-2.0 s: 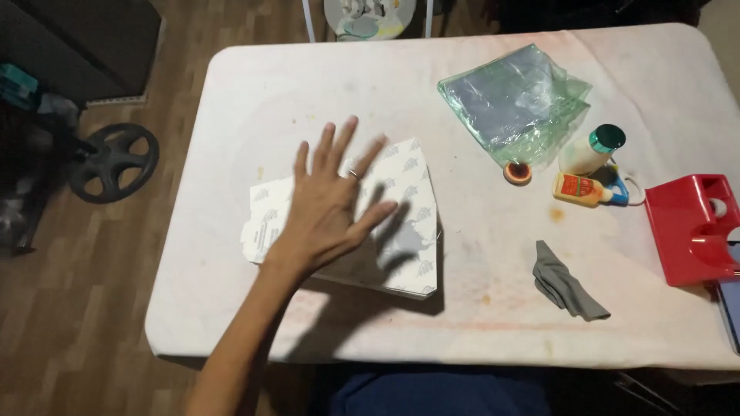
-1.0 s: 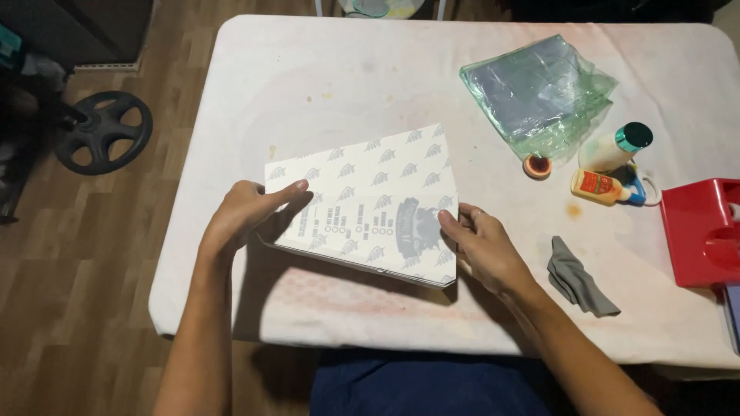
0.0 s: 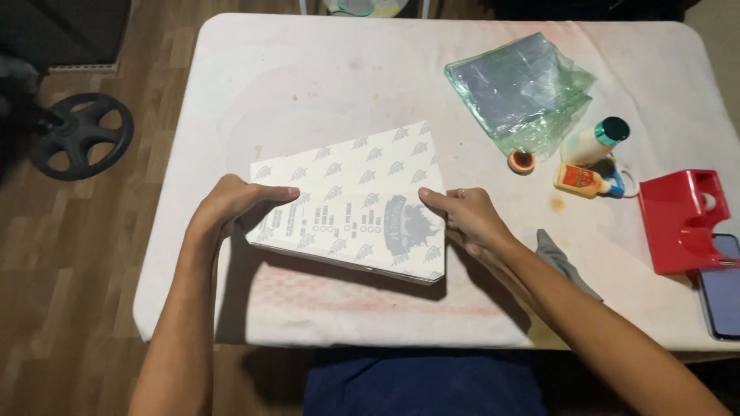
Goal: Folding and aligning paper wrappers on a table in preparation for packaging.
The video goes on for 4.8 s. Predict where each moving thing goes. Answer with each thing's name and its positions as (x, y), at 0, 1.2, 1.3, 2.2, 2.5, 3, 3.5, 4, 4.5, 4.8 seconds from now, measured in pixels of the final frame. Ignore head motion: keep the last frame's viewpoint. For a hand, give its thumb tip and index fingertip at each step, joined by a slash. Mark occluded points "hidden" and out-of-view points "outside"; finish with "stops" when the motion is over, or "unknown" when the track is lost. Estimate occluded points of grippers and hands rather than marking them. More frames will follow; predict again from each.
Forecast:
stack of printed paper wrappers: (356, 203) (375, 199) (369, 196) (352, 195) stops
left hand: (304, 196)/(261, 197) (302, 201)/(262, 215) (301, 203)/(256, 211) (308, 245)/(310, 239) (303, 246)/(305, 238) (306, 252)/(308, 239) (302, 247)/(307, 240) (302, 248)/(306, 241) (304, 248)/(307, 241) (307, 243)/(311, 240)
right hand: (412, 190)/(429, 202) (421, 185)/(429, 172) (419, 187)/(426, 173) (369, 225)/(389, 217) (339, 254)/(343, 243) (342, 254)/(340, 244) stops

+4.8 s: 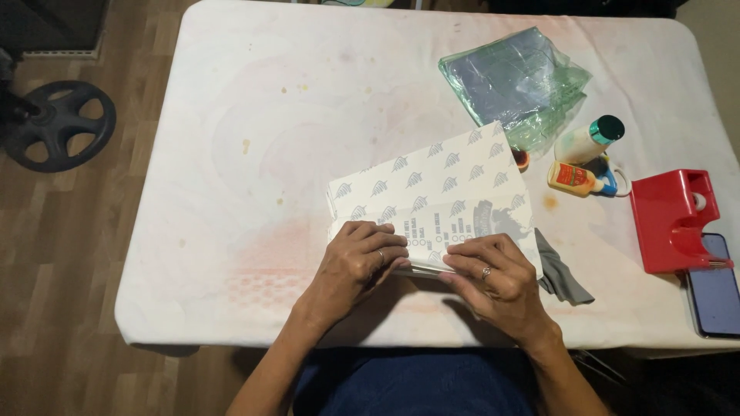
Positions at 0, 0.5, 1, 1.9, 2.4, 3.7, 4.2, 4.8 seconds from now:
left hand: (407, 258)/(407, 255) (403, 256)/(402, 252) (367, 258)/(364, 250) (355, 247)/(348, 251) (356, 246)/(344, 252) (386, 291)/(429, 256) (385, 272)/(446, 260) (382, 277)/(443, 256)
right hand: (445, 266)/(443, 263) (438, 262)/(442, 259) (421, 266)/(423, 260) (418, 253)/(422, 252) (419, 255)/(420, 249) (458, 260)/(469, 257) (477, 261)/(483, 259) (502, 261)/(511, 259)

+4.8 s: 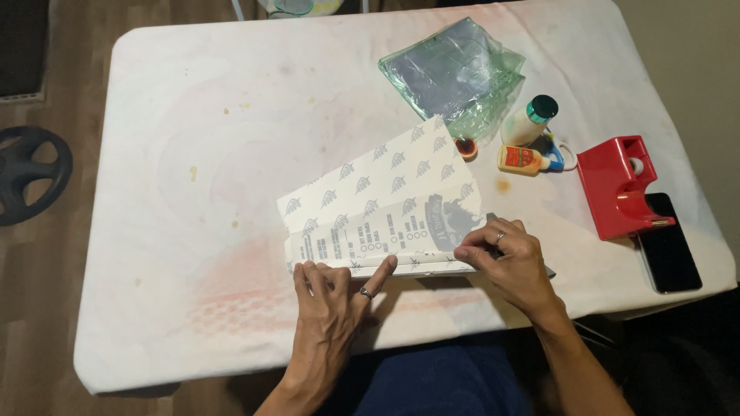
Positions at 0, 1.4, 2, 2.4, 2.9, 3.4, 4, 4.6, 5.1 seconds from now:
small round orange cap: (466, 148) (466, 148) (467, 146) (478, 188) (496, 256) (488, 256) (394, 263) (338, 254) (281, 259)
left hand: (338, 286)/(392, 257) (336, 286)/(397, 259) (347, 291)/(395, 258) (343, 291)/(393, 258) (340, 295)/(393, 259) (339, 290)/(393, 255) (359, 290)/(338, 261) (377, 280)/(350, 258) (291, 269)/(278, 256)
right hand: (455, 252)/(463, 249) (459, 255)/(466, 249) (477, 161)/(481, 153) (483, 193)/(486, 182) (482, 272)/(477, 253) (480, 264)/(479, 246) (380, 284)/(377, 247) (409, 276)/(406, 263) (410, 273)/(407, 268)

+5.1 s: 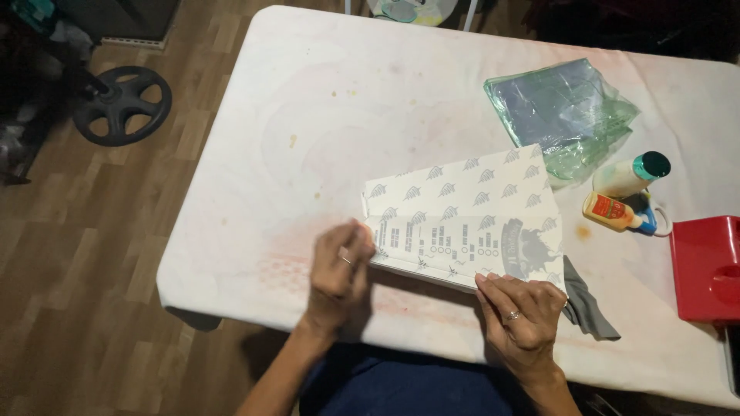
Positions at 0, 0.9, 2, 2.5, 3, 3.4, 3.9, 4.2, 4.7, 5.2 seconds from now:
printed paper wrapper: (468, 220) (469, 219) (465, 207) (467, 214) (469, 235) (472, 236) stops
small round orange cap: (364, 236) (339, 238) stops
left hand: (374, 247)/(368, 231) (343, 254)/(342, 224) (476, 292)/(461, 251) (475, 289)/(460, 252) (470, 285)/(459, 256) (424, 242)/(428, 238) (419, 248)/(425, 245) (422, 245)/(426, 245) (424, 248)/(427, 250) (427, 257)/(433, 255)
right hand: (479, 286)/(481, 280) (482, 282)/(483, 273) (479, 246)/(482, 240) (481, 162)/(485, 163) (482, 264)/(479, 257) (477, 259)/(479, 260) (508, 273)/(506, 274) (516, 277)/(514, 277) (510, 271)/(512, 270) (515, 277)/(515, 274)

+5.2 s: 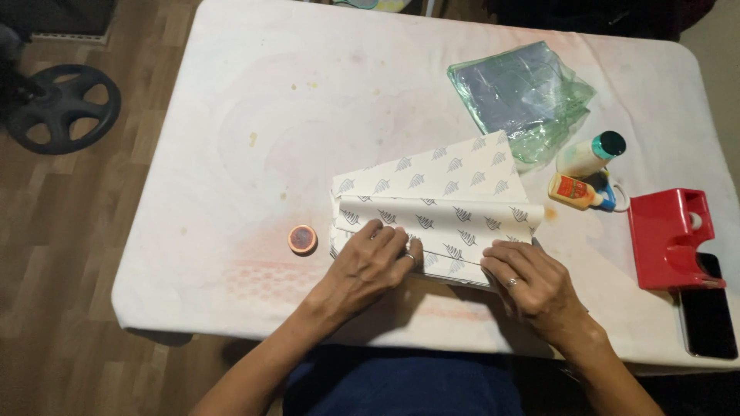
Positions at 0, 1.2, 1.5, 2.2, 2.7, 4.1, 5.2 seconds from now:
printed paper wrapper: (439, 233) (442, 233) (418, 241) (435, 250) (440, 238) (447, 239) (441, 214)
small round orange cap: (302, 239) hidden hidden hidden hidden (534, 209) (567, 226)
left hand: (398, 253)/(405, 250) (408, 289)/(426, 277) (408, 288)/(438, 272) (406, 281)/(438, 265) (405, 278)/(444, 257) (447, 301)/(450, 251) (400, 251)/(410, 244)
right hand: (486, 266)/(485, 263) (309, 248)/(296, 243) (432, 242)/(396, 217) (368, 217)/(360, 211) (459, 228)/(445, 206) (522, 227)/(514, 205) (566, 238)/(564, 224)

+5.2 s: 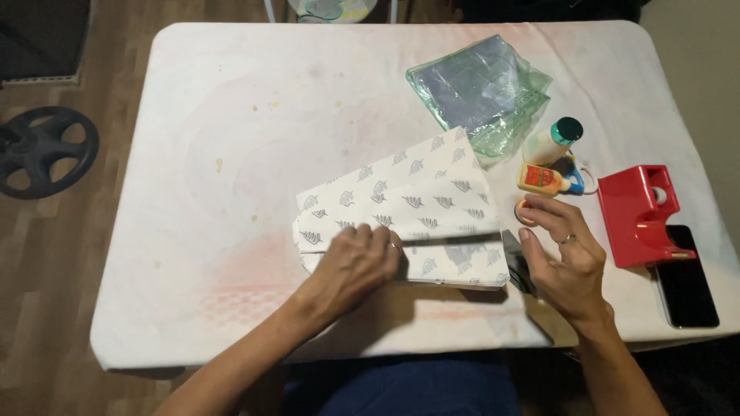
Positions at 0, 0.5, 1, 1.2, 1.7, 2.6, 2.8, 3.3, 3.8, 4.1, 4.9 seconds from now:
printed paper wrapper: (402, 215) (240, 216) (225, 225) stops
left hand: (369, 255)/(378, 247) (205, 247)/(203, 235) (333, 287)/(297, 222) (332, 281)/(301, 229) (332, 280)/(305, 232) (332, 271)/(314, 241) (331, 272)/(315, 241) (330, 272)/(315, 240) (330, 263)/(316, 242) (328, 265)/(314, 240) (323, 267)/(319, 269)
right hand: (523, 224)/(518, 211) (443, 272)/(440, 262) (469, 292)/(480, 222) (474, 299)/(495, 235) (473, 291)/(495, 254) (406, 276)/(406, 269) (407, 273)/(408, 268) (407, 274)/(408, 268) (403, 268)/(406, 266) (390, 269)/(391, 267) (395, 269)/(395, 268)

